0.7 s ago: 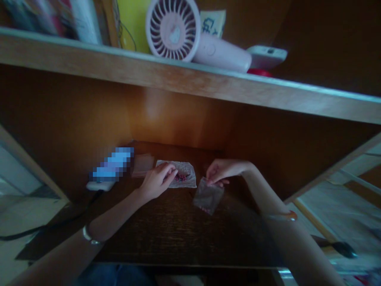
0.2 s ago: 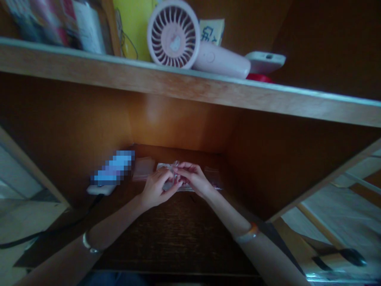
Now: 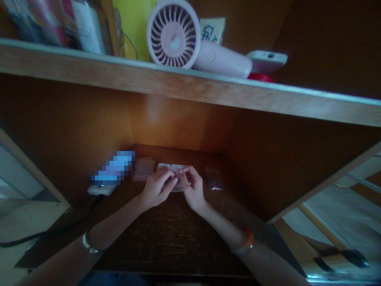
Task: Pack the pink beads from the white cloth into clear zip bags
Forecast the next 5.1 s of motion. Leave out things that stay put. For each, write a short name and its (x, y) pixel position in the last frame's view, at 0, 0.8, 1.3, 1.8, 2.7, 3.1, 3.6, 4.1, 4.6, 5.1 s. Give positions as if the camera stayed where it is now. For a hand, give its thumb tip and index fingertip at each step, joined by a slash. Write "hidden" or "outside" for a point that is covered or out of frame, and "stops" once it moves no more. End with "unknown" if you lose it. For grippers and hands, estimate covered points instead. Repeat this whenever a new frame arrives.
clear zip bag: (178, 176) (181, 179) (177, 178) (185, 172) (185, 168) (188, 171) (185, 171) (177, 161) (181, 159) (188, 165)
left hand: (175, 180)/(175, 182) (177, 180)/(177, 183) (169, 174)/(172, 175) (175, 178)/(180, 177) (174, 180)/(180, 177) (175, 184)/(177, 183) (175, 182)/(175, 175) (170, 169)/(171, 166) (171, 169)/(171, 171) (174, 172)/(175, 176)
right hand: (180, 171)/(180, 176) (181, 178)/(178, 184) (177, 182)/(175, 187) (182, 176)/(180, 182) (181, 170)/(185, 167) (179, 174)/(188, 168) (179, 176)/(188, 163) (183, 170)/(181, 170) (186, 169)/(185, 170) (196, 165)/(191, 172)

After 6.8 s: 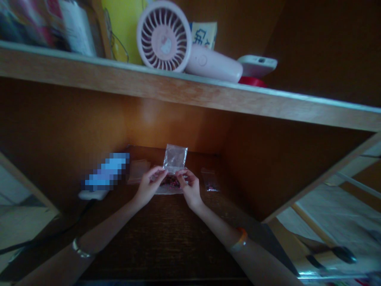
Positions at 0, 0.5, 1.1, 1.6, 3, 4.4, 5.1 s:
clear zip bag: (175, 158) (176, 159) (174, 161) (174, 160) (172, 160) (174, 160) (153, 158)
left hand: (167, 172)/(167, 174) (169, 172)/(169, 175) (171, 175)/(171, 176) (170, 174)/(171, 176) (169, 173)/(169, 175) (167, 171)/(165, 172) (144, 165)/(140, 167)
right hand: (178, 173)/(177, 175) (176, 174)/(174, 177) (177, 173)/(177, 175) (174, 175)/(174, 176) (176, 173)/(174, 175) (176, 173)/(176, 177) (160, 169)/(157, 172)

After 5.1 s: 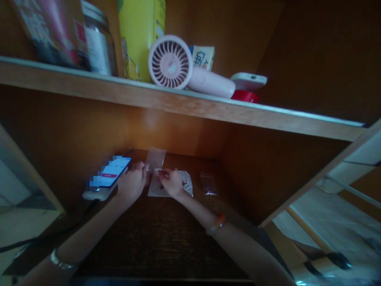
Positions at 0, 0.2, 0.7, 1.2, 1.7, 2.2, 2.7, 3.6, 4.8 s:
clear zip bag: (155, 160) (141, 169) stops
clear zip bag: (209, 184) (209, 184) (209, 184) (198, 188) (185, 192) (176, 197) (176, 204) (181, 178) (188, 178)
right hand: (161, 172)/(158, 175) (150, 176)/(151, 179) (179, 174)/(181, 169) (205, 181)/(205, 183) (187, 177)/(185, 182) (184, 180)/(190, 186) (176, 189)/(180, 200) (180, 187)/(182, 198) unknown

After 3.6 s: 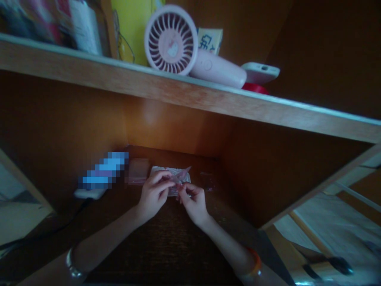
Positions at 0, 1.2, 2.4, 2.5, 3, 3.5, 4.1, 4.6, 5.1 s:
clear zip bag: (180, 178) (187, 177) (176, 167) (177, 173) (177, 173) (178, 174) (174, 166) (175, 169) (176, 170)
left hand: (166, 184)/(176, 186) (171, 190)/(174, 183) (170, 176)/(170, 178) (169, 176)/(169, 177) (169, 175)/(168, 177) (170, 176)/(170, 175) (169, 176)/(174, 172) (169, 175)/(172, 170) (168, 177)/(173, 176)

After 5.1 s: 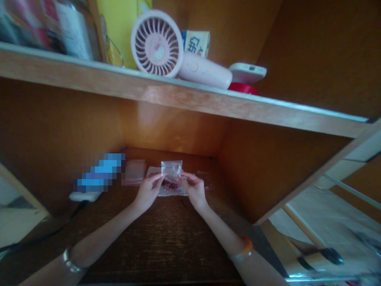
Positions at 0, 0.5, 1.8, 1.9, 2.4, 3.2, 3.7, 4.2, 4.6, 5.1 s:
right hand: (177, 179)/(178, 174) (179, 177)/(179, 177) (189, 169)/(185, 170) (187, 170)/(184, 169) (185, 172)/(185, 170) (181, 175)/(179, 173) (180, 176)/(180, 176) stops

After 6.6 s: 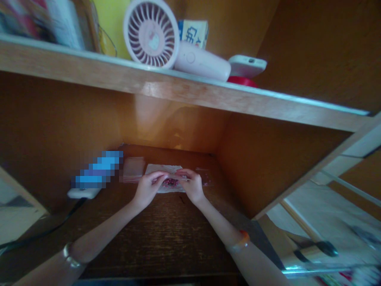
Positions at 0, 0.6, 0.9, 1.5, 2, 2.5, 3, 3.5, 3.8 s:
clear zip bag: (174, 174) (174, 172) (170, 181) (168, 179) (172, 180) (173, 178) (168, 162) stops
left hand: (167, 176)/(169, 176) (167, 177)/(168, 176) (165, 175)/(166, 174) (166, 176)/(163, 169) (168, 176)/(166, 177) (170, 178)/(170, 180) (169, 176)/(169, 178) stops

